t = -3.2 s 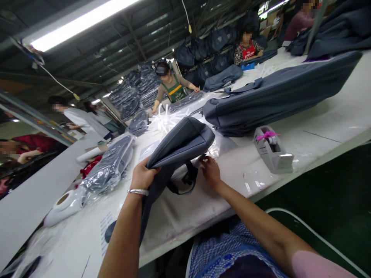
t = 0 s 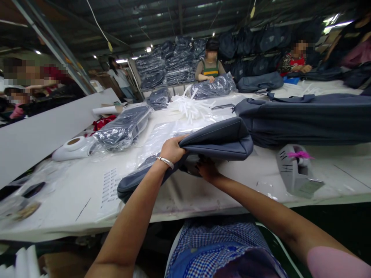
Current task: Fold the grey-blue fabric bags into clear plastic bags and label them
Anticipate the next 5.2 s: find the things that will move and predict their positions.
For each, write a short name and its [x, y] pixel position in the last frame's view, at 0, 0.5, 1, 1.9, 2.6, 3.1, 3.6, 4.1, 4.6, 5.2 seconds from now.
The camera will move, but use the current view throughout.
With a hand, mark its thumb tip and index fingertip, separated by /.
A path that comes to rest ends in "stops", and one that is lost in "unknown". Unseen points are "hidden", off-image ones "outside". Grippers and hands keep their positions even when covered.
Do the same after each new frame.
grey-blue fabric bag: [185, 154] [185, 154] [185, 152] [184, 151] [186, 165] [182, 150] [178, 138] [173, 135] [173, 138] [178, 156]
clear plastic bag: hidden hidden hidden hidden [170, 149] [170, 149] [170, 149] [224, 132] [223, 134] [189, 145]
left hand: [186, 150]/[191, 136] [186, 148]/[190, 135] [185, 148]/[190, 134] [184, 149]/[189, 135] [184, 168]/[195, 151] [181, 152]/[184, 141] [175, 138]/[171, 132] [165, 135]/[161, 130] [163, 136]/[161, 129] [178, 157]/[181, 141]
right hand: [196, 168]/[195, 167] [198, 167]/[199, 164] [204, 157]/[204, 155] [199, 161]/[195, 156] [208, 164]/[209, 159] [213, 166]/[212, 165] [214, 151]/[223, 143] [218, 132]/[215, 128] [223, 137]/[219, 140] [232, 150]/[227, 151]

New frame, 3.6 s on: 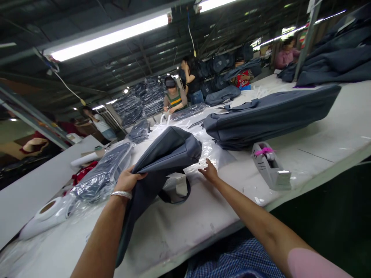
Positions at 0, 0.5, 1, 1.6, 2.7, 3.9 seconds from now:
grey-blue fabric bag: [154, 171] [149, 169] [151, 172] [159, 190] [167, 197] [183, 186]
clear plastic bag: [194, 154] [195, 153] [194, 156] [162, 178] [172, 194] [190, 192]
left hand: [149, 173]/[147, 167] [140, 173]/[137, 168] [140, 174]/[136, 168] [159, 190]/[159, 173] [181, 200]/[184, 185] [118, 230]/[125, 222]
right hand: [199, 169]/[205, 159] [194, 151]/[192, 147] [200, 154]/[198, 158] [209, 165]/[207, 167] [216, 218]/[213, 211] [154, 228]/[155, 230]

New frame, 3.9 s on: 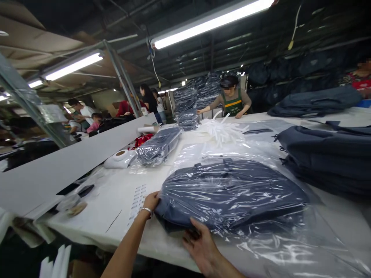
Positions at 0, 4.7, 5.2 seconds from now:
grey-blue fabric bag: [229, 195] hidden [233, 203]
clear plastic bag: [235, 205] hidden [235, 217]

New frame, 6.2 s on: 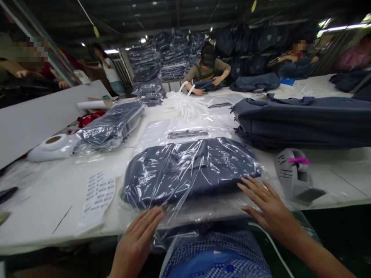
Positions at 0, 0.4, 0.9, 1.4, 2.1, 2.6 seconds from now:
grey-blue fabric bag: [190, 170] [195, 172] [199, 170] [195, 171] [197, 171] [194, 167]
clear plastic bag: [191, 181] [197, 181] [201, 182] [196, 181] [200, 185] [194, 179]
left hand: [147, 226]/[163, 211] [149, 214]/[125, 198] [87, 250]/[85, 238] [192, 213]/[192, 202] [193, 257]/[198, 247] [154, 174]/[150, 160]
right hand: [244, 204]/[238, 184] [232, 193]/[227, 176] [235, 214]/[229, 196] [224, 202]/[218, 188] [243, 219]/[241, 222] [227, 166]/[223, 154]

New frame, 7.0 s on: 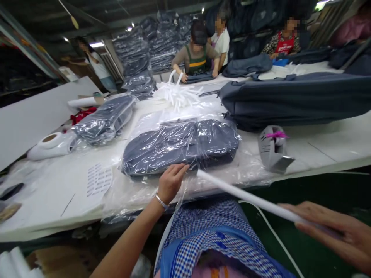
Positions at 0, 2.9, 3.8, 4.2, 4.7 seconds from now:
grey-blue fabric bag: [183, 147] [183, 147] [182, 146] [183, 145] [174, 145]
clear plastic bag: [183, 158] [177, 159] [189, 158] stops
left hand: [181, 173]/[190, 164] [189, 181]/[195, 180] [154, 159]/[152, 150] [129, 171]/[123, 162] [109, 208]/[111, 212]
right hand: [298, 229]/[283, 217] [194, 184]/[186, 178] [205, 152]/[204, 143] stops

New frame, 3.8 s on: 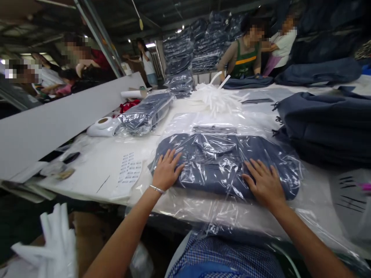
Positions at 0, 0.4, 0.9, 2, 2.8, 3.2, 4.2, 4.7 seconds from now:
clear plastic bag: [223, 176] [227, 175] [227, 177] [221, 178] [214, 171] [213, 168] [203, 165] [203, 164]
left hand: [184, 167]/[184, 155] [158, 171]/[154, 160] [133, 203]/[134, 205] [209, 245]/[215, 230] [210, 182]/[215, 182] [209, 175]/[206, 181] stops
right hand: [245, 174]/[245, 162] [244, 176]/[245, 163] [244, 176]/[246, 163] [243, 175]/[244, 163] [241, 175]/[242, 162] [252, 198]/[252, 177] [301, 218]/[297, 192] [296, 202]/[299, 204]

